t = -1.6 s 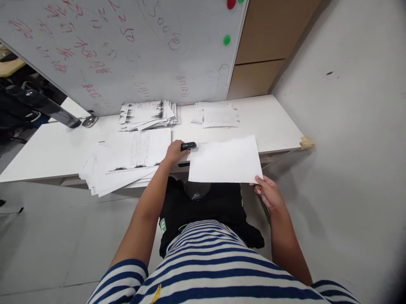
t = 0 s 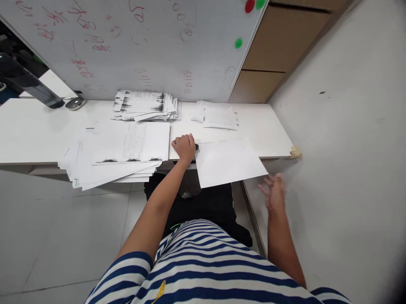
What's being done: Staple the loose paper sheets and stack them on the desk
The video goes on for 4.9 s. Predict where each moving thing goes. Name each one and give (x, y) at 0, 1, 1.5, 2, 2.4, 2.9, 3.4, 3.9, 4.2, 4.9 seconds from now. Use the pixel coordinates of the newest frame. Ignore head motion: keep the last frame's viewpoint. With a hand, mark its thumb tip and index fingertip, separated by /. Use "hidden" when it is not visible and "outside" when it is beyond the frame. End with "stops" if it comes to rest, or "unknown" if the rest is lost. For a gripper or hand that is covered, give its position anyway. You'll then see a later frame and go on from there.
black stapler: (190, 147) (190, 149) (191, 150) (191, 147) (191, 144) (190, 136) (191, 137) (191, 135) (191, 136) (188, 133)
large white paper sheets: (228, 162) (224, 134) (129, 143) (124, 151) stops
small printed paper sheets: (220, 116) (220, 116) (220, 116) (220, 116) (220, 116) (221, 113) (222, 113) (221, 111) (217, 110) (226, 141)
right hand: (278, 175)/(274, 175) (222, 167)/(220, 171) (138, 156)/(131, 156) (183, 132)/(184, 124) (218, 123)/(221, 120) (222, 118)/(220, 120) (210, 118)/(217, 112) (215, 116)/(217, 113) (219, 114)/(218, 112) (224, 155)/(223, 143)

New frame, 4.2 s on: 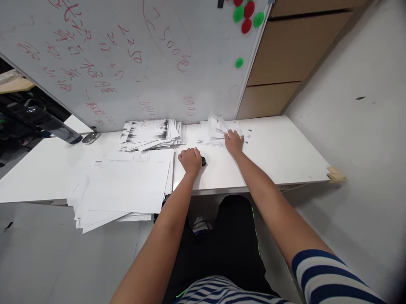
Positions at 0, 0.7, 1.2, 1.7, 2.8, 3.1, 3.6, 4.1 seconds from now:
black stapler: (197, 161) (194, 158) (194, 158) (194, 158) (198, 159) (201, 167) (202, 173) (195, 170)
small printed paper sheets: (225, 128) (238, 170) (228, 198) (226, 183) (245, 198) (244, 199) (229, 195) (230, 190)
left hand: (195, 150)/(199, 155) (203, 170)/(210, 163) (206, 182)/(210, 185) (210, 184)/(210, 180) (200, 163)/(200, 151) (201, 171)/(199, 165) (205, 178)/(201, 171) (214, 159)/(211, 161)
right hand: (227, 133)/(226, 130) (237, 185)/(234, 171) (228, 216)/(222, 201) (226, 194)/(240, 175) (253, 212)/(253, 206) (255, 211)/(254, 206) (240, 203)/(241, 197) (246, 200)/(244, 196)

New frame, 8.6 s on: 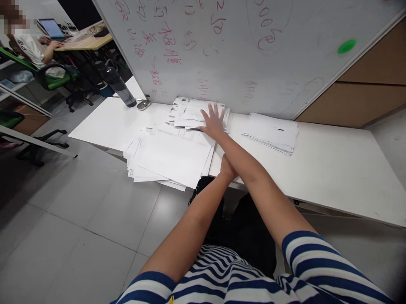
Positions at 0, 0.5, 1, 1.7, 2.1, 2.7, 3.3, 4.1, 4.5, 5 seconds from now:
small paper sheets with black mark: (273, 133) (273, 133) (273, 133) (274, 128) (283, 127) (287, 131) (287, 121) (261, 203) (266, 201) (271, 174)
right hand: (195, 128)/(200, 110) (191, 125)/(195, 109) (210, 120)/(213, 106) (266, 134)/(268, 130) (275, 132)/(290, 128) (263, 133)/(282, 130) (284, 131)/(287, 126) (247, 214)/(248, 197) (247, 216)/(259, 201) (285, 183)/(279, 178)

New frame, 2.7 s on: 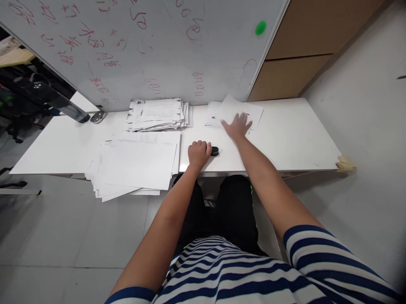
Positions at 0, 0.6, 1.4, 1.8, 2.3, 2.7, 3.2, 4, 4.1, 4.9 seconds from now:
small paper sheets with black mark: (239, 114) (235, 105) (226, 186) (229, 183) (221, 158) (210, 160) (236, 176) (232, 176) stops
left hand: (208, 144)/(206, 149) (209, 144)/(207, 148) (206, 172)/(212, 171) (211, 180)/(210, 176) (203, 158)/(202, 152) (195, 159)/(195, 158) (208, 157)/(207, 149) (204, 158)/(204, 149) (203, 160)/(205, 151) (199, 132)/(202, 131)
right hand: (222, 120)/(238, 114) (237, 114)/(239, 109) (222, 199)/(218, 183) (221, 200)/(227, 184) (239, 162)/(236, 159) (224, 165)/(223, 163) (244, 187)/(246, 182) (244, 181)/(245, 176) (243, 178)/(244, 175) (247, 181)/(245, 178)

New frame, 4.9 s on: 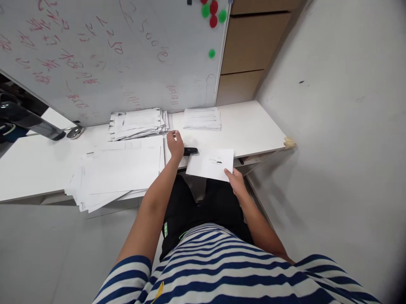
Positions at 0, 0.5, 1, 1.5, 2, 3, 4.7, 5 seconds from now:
black stapler: (188, 151) (189, 153) (188, 148) (187, 144) (185, 140) (185, 140) (181, 140) (181, 140)
small paper sheets with black mark: (211, 164) (229, 156) (192, 139) (138, 122) stops
small paper sheets with printed lines: (203, 118) (203, 118) (203, 118) (203, 118) (203, 118) (204, 117) (212, 154) (216, 154)
left hand: (179, 132)/(181, 132) (188, 145)/(187, 151) (190, 148)/(190, 147) (185, 143)/(184, 143) (182, 135)/(183, 141) (182, 135)/(182, 141) (194, 153)/(197, 154) (199, 153)/(201, 157)
right hand: (225, 168)/(224, 167) (246, 160)/(246, 159) (209, 142)/(208, 143) (157, 118)/(161, 118) (200, 127)/(206, 122) (204, 123)/(213, 118) (216, 162)/(218, 174) (217, 166)/(214, 161)

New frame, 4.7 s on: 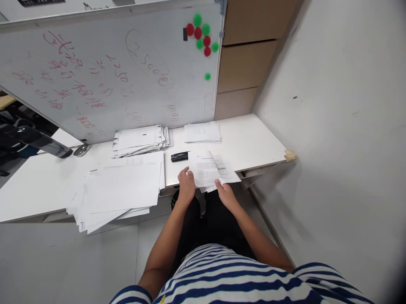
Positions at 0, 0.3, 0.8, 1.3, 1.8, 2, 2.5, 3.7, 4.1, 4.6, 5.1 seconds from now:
black stapler: (180, 156) (180, 156) (180, 156) (180, 156) (180, 156) (180, 156) (180, 156) (180, 156) (186, 159) (188, 164) (188, 165)
small paper sheets with printed lines: (211, 171) (216, 171) (197, 176) (195, 181) (198, 189) (197, 189) (188, 164) (214, 180) (221, 183) (216, 185) (210, 186)
left hand: (194, 170)/(196, 170) (198, 170)/(201, 173) (184, 179)/(189, 180) (184, 181)/(184, 179) (188, 191)/(189, 186) (187, 189)/(190, 186) (179, 167)/(177, 164) (187, 159)/(188, 155) (188, 161)/(184, 157) (189, 167)/(186, 163) (188, 171)/(186, 164)
right hand: (216, 179)/(219, 190) (217, 182)/(214, 177) (202, 190)/(203, 174) (203, 190)/(201, 179) (219, 181)/(223, 173) (218, 183)/(219, 176) (207, 167)/(208, 164) (221, 184)/(224, 179) (231, 185)/(232, 181) (225, 187)/(226, 183) (218, 186)/(218, 180)

